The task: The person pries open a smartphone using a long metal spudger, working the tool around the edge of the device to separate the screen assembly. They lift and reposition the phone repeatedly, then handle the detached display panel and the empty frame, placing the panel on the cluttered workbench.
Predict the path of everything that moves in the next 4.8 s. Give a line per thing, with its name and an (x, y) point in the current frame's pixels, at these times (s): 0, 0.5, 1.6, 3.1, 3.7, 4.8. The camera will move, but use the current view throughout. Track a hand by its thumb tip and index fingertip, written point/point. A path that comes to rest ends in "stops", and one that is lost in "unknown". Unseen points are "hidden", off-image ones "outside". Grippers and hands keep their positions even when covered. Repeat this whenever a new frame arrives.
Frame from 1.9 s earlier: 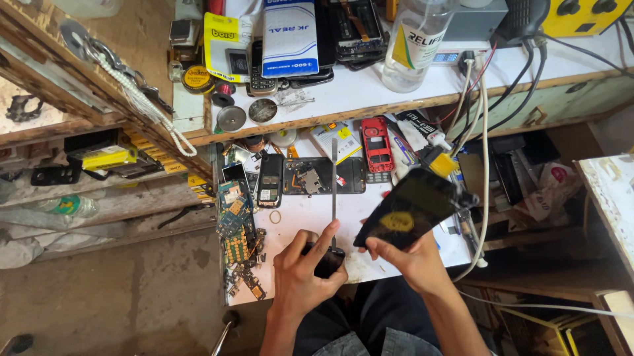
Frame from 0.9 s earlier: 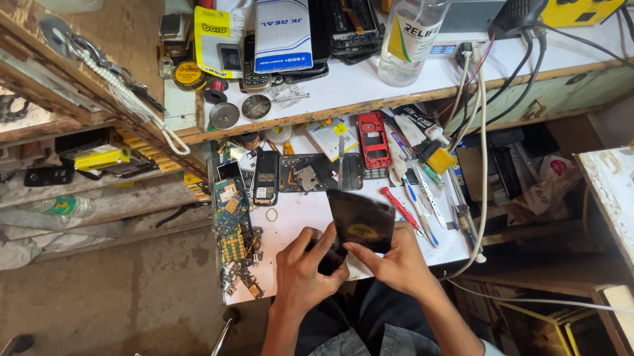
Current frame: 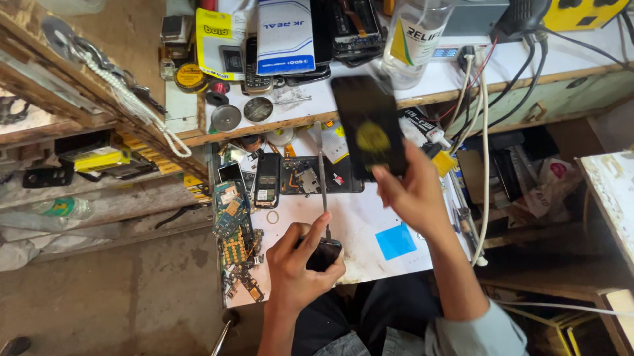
black MEIBO screen protector with yellow logo: (369, 129) (334, 64) stops
black smartphone: (323, 255) (319, 240) (313, 238) (312, 241) (314, 236) (320, 240)
long metal spudger: (323, 182) (300, 152) (285, 150) (284, 152) (285, 146) (286, 165)
left hand: (335, 252)/(327, 212) (335, 229)/(312, 185) (331, 225)/(299, 182) (328, 227)/(299, 184) (331, 223)/(302, 182) (339, 231)/(307, 199)
right hand: (377, 172)/(383, 154) (336, 101)/(370, 63) (340, 355)/outside (380, 320)/(376, 316) (366, 323)/(362, 312) (435, 215)/(434, 197)

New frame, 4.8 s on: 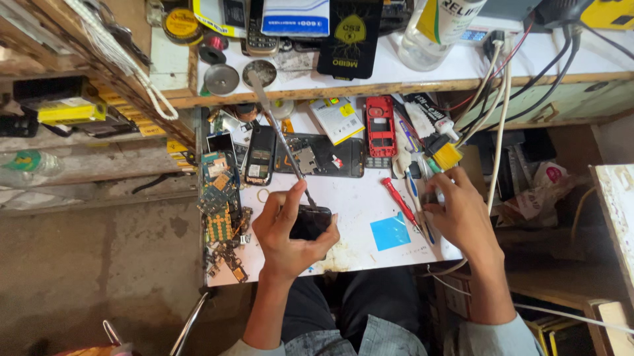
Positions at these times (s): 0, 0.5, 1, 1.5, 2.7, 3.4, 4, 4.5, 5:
black smartphone: (311, 224) (322, 226) (331, 225) (333, 224) (335, 224) (336, 224) (337, 224) (341, 221) (321, 216)
long metal spudger: (282, 140) (307, 152) (326, 148) (334, 147) (338, 147) (342, 148) (343, 147) (348, 143) (315, 142)
small thin metal blade: hidden (388, 211) (354, 210) (354, 210) (366, 208) (354, 213) (352, 211) (355, 209) (381, 199)
left hand: (331, 216)/(303, 180) (338, 217)/(321, 187) (344, 218)/(332, 185) (347, 219)/(338, 184) (349, 219)/(341, 184) (349, 221)/(343, 185) (350, 222)/(344, 185) (353, 221)/(349, 181) (339, 212)/(324, 171)
right hand: (428, 208)/(429, 189) (396, 213)/(386, 203) (358, 216)/(354, 206) (358, 216)/(355, 210) (364, 219)/(363, 203) (362, 220)/(359, 216) (360, 218)/(363, 216) (374, 216)/(373, 214) (387, 202)/(385, 195)

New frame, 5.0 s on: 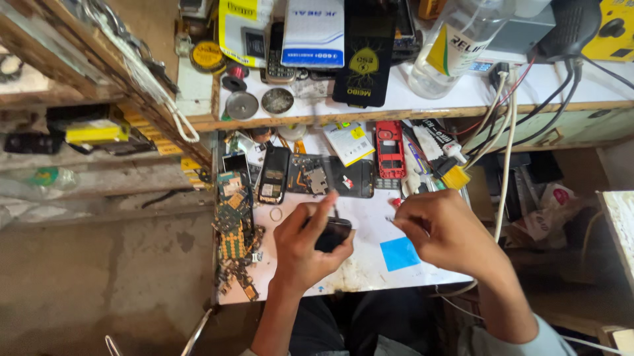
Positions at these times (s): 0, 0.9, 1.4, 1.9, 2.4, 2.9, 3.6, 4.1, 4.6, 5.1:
black smartphone: (332, 235) (340, 244) (331, 240) (322, 241) (319, 240) stops
long metal spudger: (327, 163) (340, 179) (318, 171) (298, 163) (262, 210) (253, 245) (250, 239) (252, 237) (248, 231) (248, 228)
small thin metal blade: (390, 220) (365, 236) (361, 232) (345, 220) (338, 210) (337, 208) (332, 205) (335, 205) hidden hidden
left hand: (349, 232)/(335, 191) (362, 248)/(348, 213) (355, 248)/(332, 205) (329, 223)/(311, 189) (322, 212)/(301, 176) (323, 209)/(319, 189) (317, 204)/(313, 190) (318, 202)/(313, 189) (316, 197)/(308, 186) (314, 195)/(306, 185)
right hand: (397, 223)/(394, 216) (380, 243)/(368, 236) (368, 239)/(360, 232) (347, 224)/(347, 219) (342, 217)/(344, 216) (340, 214)/(343, 213) (334, 209)/(342, 216) (335, 210)/(342, 219) (334, 226)/(339, 232) (335, 248)/(343, 256)

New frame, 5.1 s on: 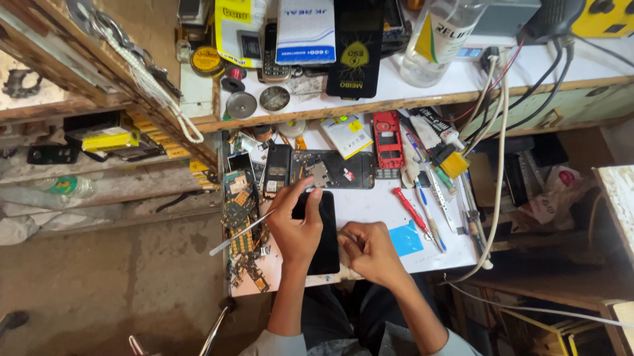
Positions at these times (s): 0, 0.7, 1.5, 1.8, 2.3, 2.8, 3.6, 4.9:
black smartphone: (320, 232) (313, 218) (321, 233) (328, 233) (335, 236) (343, 239) (342, 241) (354, 222)
long metal spudger: (256, 223) (235, 214) (254, 214) (257, 222) (297, 245) (416, 184) (433, 199) (392, 148)
small thin metal blade: hidden (341, 274) (394, 212) (395, 213) (396, 217) stops
left hand: (317, 189)/(309, 179) (293, 175)/(290, 167) (313, 194)/(306, 182) (324, 199)/(317, 181) (367, 241)/(361, 212) (368, 233)/(343, 203) (370, 235)/(334, 214) (376, 215)/(347, 194)
right hand: (342, 240)/(350, 247) (343, 279)/(344, 285) (394, 222)/(400, 209) (389, 213)/(402, 200) (334, 255)/(312, 240) (404, 187)/(411, 178) (393, 213)/(400, 207) (377, 154)/(382, 158)

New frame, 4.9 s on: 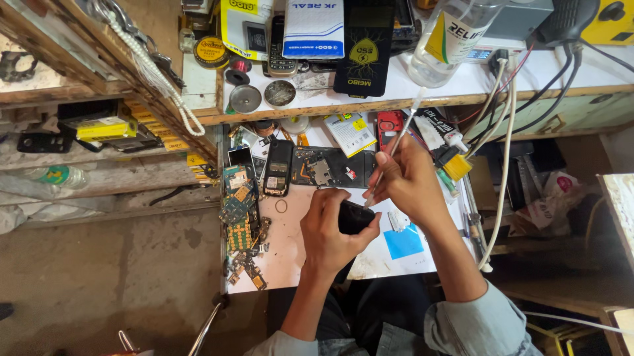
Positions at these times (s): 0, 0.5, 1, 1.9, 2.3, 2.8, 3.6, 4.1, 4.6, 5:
black smartphone: (354, 222) (350, 221) (338, 222) (343, 217) (342, 220) (335, 219) (328, 224) (329, 223) (330, 216) (330, 214)
long metal spudger: (394, 148) (401, 150) (413, 204) (396, 207) (407, 142) (410, 173) (439, 204) (438, 197) (408, 216) (416, 168)
left hand: (376, 215)/(348, 194) (374, 212)/(345, 197) (370, 224)/(335, 199) (367, 217)/(347, 194) (371, 219)/(355, 196) (365, 220)/(346, 197) (358, 224)/(338, 201) (357, 224)/(338, 202) (358, 219)/(341, 192) (360, 217)/(342, 188)
right hand: (379, 154)/(384, 158) (386, 157)/(385, 161) (394, 204)/(388, 202) (388, 209)/(371, 198) (379, 160)/(380, 169) (386, 178)/(380, 184) (401, 201)/(395, 201) (403, 199)/(397, 199) (387, 207)/(376, 200) (384, 173)/(380, 181)

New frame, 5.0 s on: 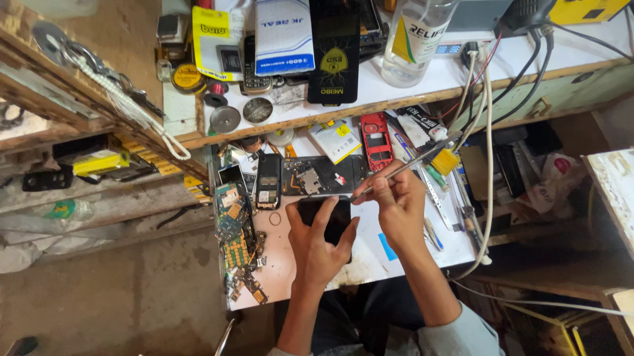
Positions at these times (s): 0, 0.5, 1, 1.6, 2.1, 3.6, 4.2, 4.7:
black smartphone: (326, 221) (325, 224) (322, 229) (320, 238) (316, 232) (335, 234) (342, 241) (332, 243)
long metal spudger: (406, 166) (381, 169) (391, 207) (387, 191) (397, 222) (395, 196) (405, 186) (410, 232)
left hand: (357, 221)/(334, 194) (353, 217)/(332, 192) (342, 218)/(312, 189) (330, 213)/(306, 188) (323, 206)/(304, 189) (352, 238)/(329, 189) (358, 247)/(337, 193) (348, 243)/(328, 194)
right hand: (376, 174)/(373, 183) (371, 171)/(373, 177) (360, 208)/(357, 211) (359, 199)/(354, 207) (370, 220)/(360, 220) (370, 205)/(366, 213) (370, 191)/(365, 197) (386, 226)/(377, 226)

